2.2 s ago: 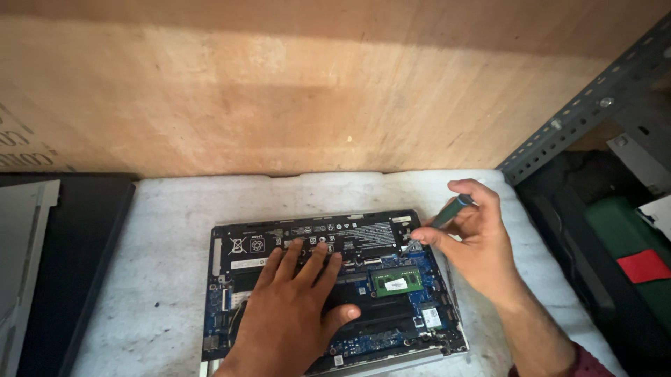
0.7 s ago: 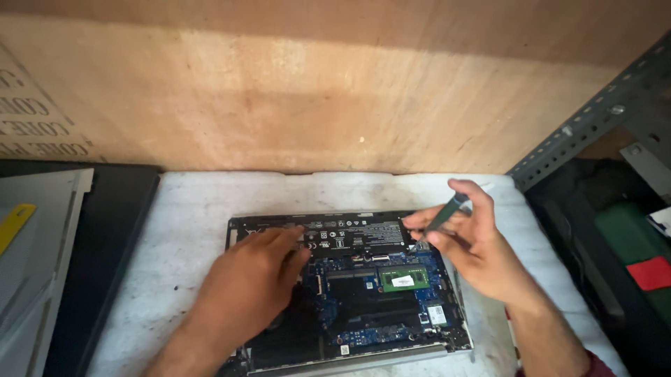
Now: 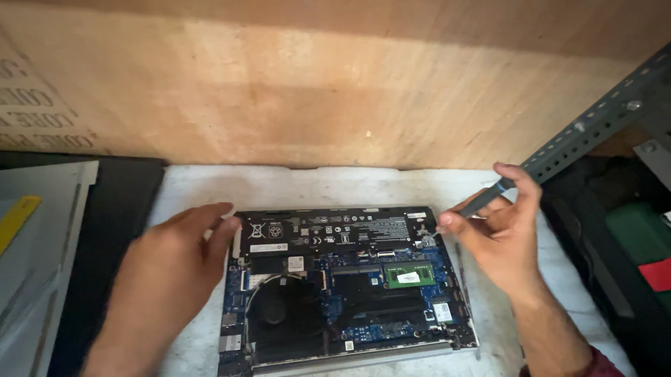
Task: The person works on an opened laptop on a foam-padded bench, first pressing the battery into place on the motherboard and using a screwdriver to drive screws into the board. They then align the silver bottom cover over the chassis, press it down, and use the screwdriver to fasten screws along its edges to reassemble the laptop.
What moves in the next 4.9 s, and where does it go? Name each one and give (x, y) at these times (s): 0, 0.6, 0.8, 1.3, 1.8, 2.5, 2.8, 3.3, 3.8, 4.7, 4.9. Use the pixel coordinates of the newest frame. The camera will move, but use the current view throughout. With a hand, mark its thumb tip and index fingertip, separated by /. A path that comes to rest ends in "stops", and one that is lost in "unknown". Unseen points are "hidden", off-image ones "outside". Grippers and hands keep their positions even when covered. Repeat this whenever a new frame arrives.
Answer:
green-handled screwdriver: (472, 207) (475, 204) (469, 211) (450, 228) (456, 232) (467, 224) (468, 224) (468, 229) (468, 230) (399, 340) (409, 334)
left hand: (237, 223)/(226, 211) (297, 247)/(298, 237) (349, 279)/(346, 256) (384, 293)/(380, 288) (382, 285)/(373, 284) (181, 263)/(186, 267) (193, 259)/(197, 262) (319, 274)/(326, 274) (340, 322)/(341, 306) (304, 253)/(318, 262) (306, 246)/(314, 257)
right hand: (447, 219)/(495, 169) (466, 206)/(508, 163) (462, 211)/(494, 172) (446, 231)/(475, 185) (459, 235)/(451, 227) (459, 227)/(454, 234) (457, 228)/(460, 221) (454, 236)/(512, 188) (454, 240)/(511, 187) (419, 350)/(409, 329) (432, 339)/(420, 323)

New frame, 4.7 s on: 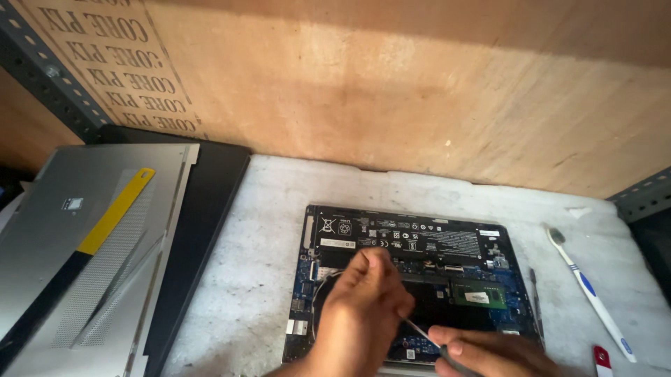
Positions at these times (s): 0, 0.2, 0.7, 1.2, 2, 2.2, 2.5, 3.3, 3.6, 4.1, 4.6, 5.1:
green-handled screwdriver: (453, 359) (463, 355) (507, 354) (542, 331) (589, 252) (572, 230) (547, 237) (533, 238) (529, 241) (528, 237) (534, 238) (534, 236)
left hand: (371, 253)/(384, 264) (374, 247)/(380, 259) (429, 306)/(418, 304) (434, 309)/(423, 304) (412, 300)/(401, 272) (388, 280)/(377, 240) (392, 290)/(377, 246) (394, 297)/(375, 247) (396, 298)/(375, 248) (397, 296)/(377, 247) (386, 277)/(377, 245) (331, 239)/(334, 224)
right hand: (474, 374)/(465, 350) (488, 365)/(476, 346) (530, 376)/(515, 343) (534, 326)/(544, 316) (554, 249)/(668, 228) (543, 231)/(630, 191) (514, 249)/(578, 199) (502, 250)/(564, 202) (502, 253)/(555, 206) (506, 256)/(546, 207) (509, 252)/(562, 202) (512, 252)/(556, 203)

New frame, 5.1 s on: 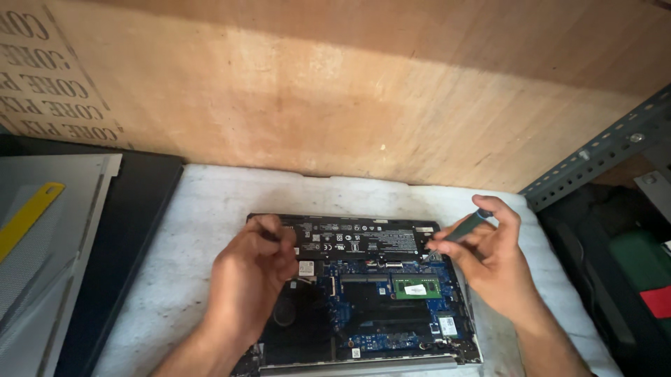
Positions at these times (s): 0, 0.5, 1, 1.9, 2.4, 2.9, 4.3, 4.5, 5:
green-handled screwdriver: (462, 229) (458, 231) (462, 226) (478, 219) (481, 219) (469, 249) (510, 231) (532, 204) (467, 227)
left hand: (274, 247)/(276, 232) (246, 245)/(224, 222) (251, 230)/(222, 207) (233, 211)/(221, 180) (227, 195)/(226, 179) (329, 257)/(332, 233) (188, 242)/(194, 241) (187, 245)/(191, 244) (243, 250)/(246, 227)
right hand: (445, 245)/(477, 198) (455, 249)/(472, 201) (452, 238)/(478, 194) (470, 218)/(463, 222) (463, 229)/(487, 200) (448, 259)/(506, 216) (491, 230)/(504, 234) (507, 222)/(544, 188) (468, 235)/(466, 212)

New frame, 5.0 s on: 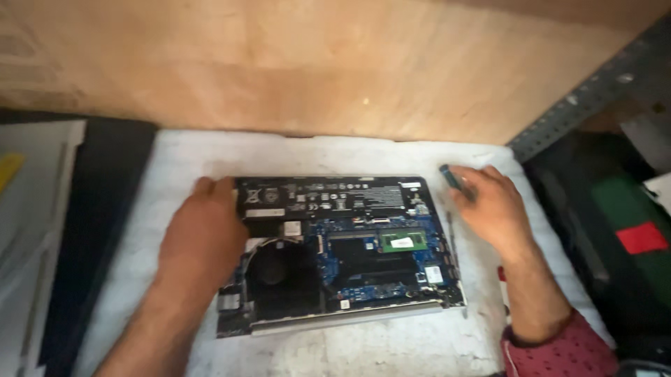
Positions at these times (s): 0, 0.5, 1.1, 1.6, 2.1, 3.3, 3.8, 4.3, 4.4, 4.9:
green-handled screwdriver: (454, 181) (448, 177) (448, 181) (505, 260) (511, 299) (538, 293) (519, 302) (513, 304) (512, 301) (512, 265)
left hand: (228, 215)/(230, 192) (230, 196)/(219, 214) (236, 200)/(221, 213) (231, 194)/(220, 211) (234, 191)/(218, 213) (245, 196)/(218, 214) (245, 198)/(216, 216) (250, 197)/(221, 213) (250, 197)/(221, 212) (247, 195)/(243, 198)
right hand: (455, 190)/(453, 167) (436, 192)/(438, 183) (446, 191)/(460, 189) (501, 268)/(567, 218) (503, 301)/(557, 273) (507, 291)/(587, 270) (497, 303)/(569, 279) (482, 298)/(556, 285) (483, 298)/(555, 280) (469, 264)/(479, 254)

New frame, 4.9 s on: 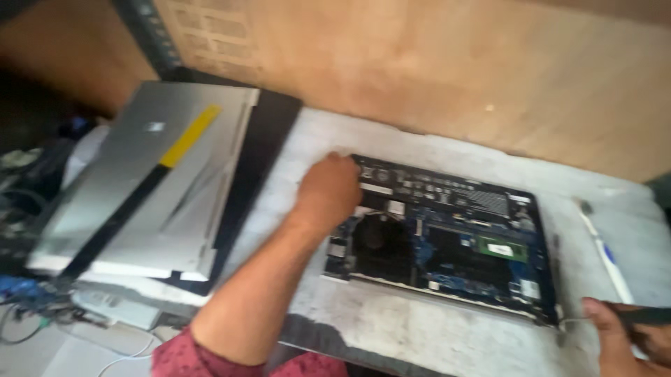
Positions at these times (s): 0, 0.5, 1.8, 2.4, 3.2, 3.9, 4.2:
green-handled screwdriver: (624, 317) (385, 247) (361, 256) (377, 259) (361, 258) (392, 238) (386, 244)
right hand: (564, 302)/(581, 295) (381, 260)/(409, 212) (358, 272)/(361, 231) (366, 271)/(400, 237) (346, 272)/(369, 236) (377, 259)/(413, 203) (377, 264)/(404, 210)

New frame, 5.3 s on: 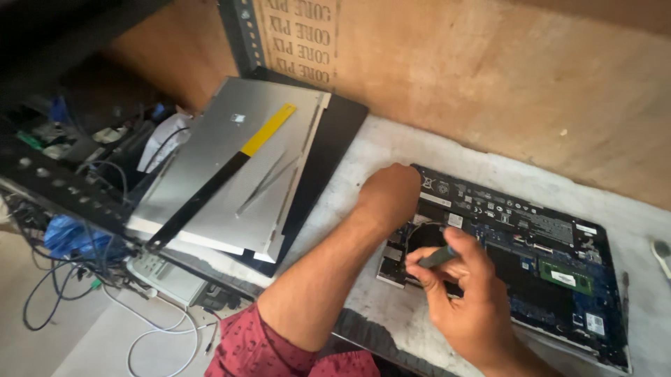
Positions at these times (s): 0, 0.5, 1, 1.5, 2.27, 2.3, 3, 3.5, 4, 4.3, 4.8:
green-handled screwdriver: (434, 259) (532, 235) (596, 207) (581, 212) (574, 206) (570, 208) (536, 221) (584, 220) outside outside hidden
silver laptop bottom cover: (236, 170) (236, 170) (236, 170) (236, 170) (236, 170) (236, 170) (240, 163) (235, 142) (563, 298) (581, 275) (626, 186)
yellow and black hacksaw blade: (226, 172) (226, 172) (226, 172) (241, 156) (383, 188) (380, 189) (369, 210) stops
left hand: (404, 198)/(405, 195) (263, 175)/(266, 177) (319, 193)/(315, 193) (229, 150)/(217, 138) (365, 193)/(360, 179) (370, 193)/(366, 178) (190, 185)/(143, 197) (154, 143)/(126, 170) (438, 178)/(407, 186) (490, 149)/(466, 159) (361, 216)/(348, 206)
right hand: (420, 273)/(451, 233) (493, 241)/(580, 208) (560, 203)/(656, 188) (542, 213)/(632, 195) (545, 202)/(624, 160) (546, 201)/(622, 156) (513, 219)/(560, 167) (566, 205)/(626, 160) outside/(663, 203) outside outside

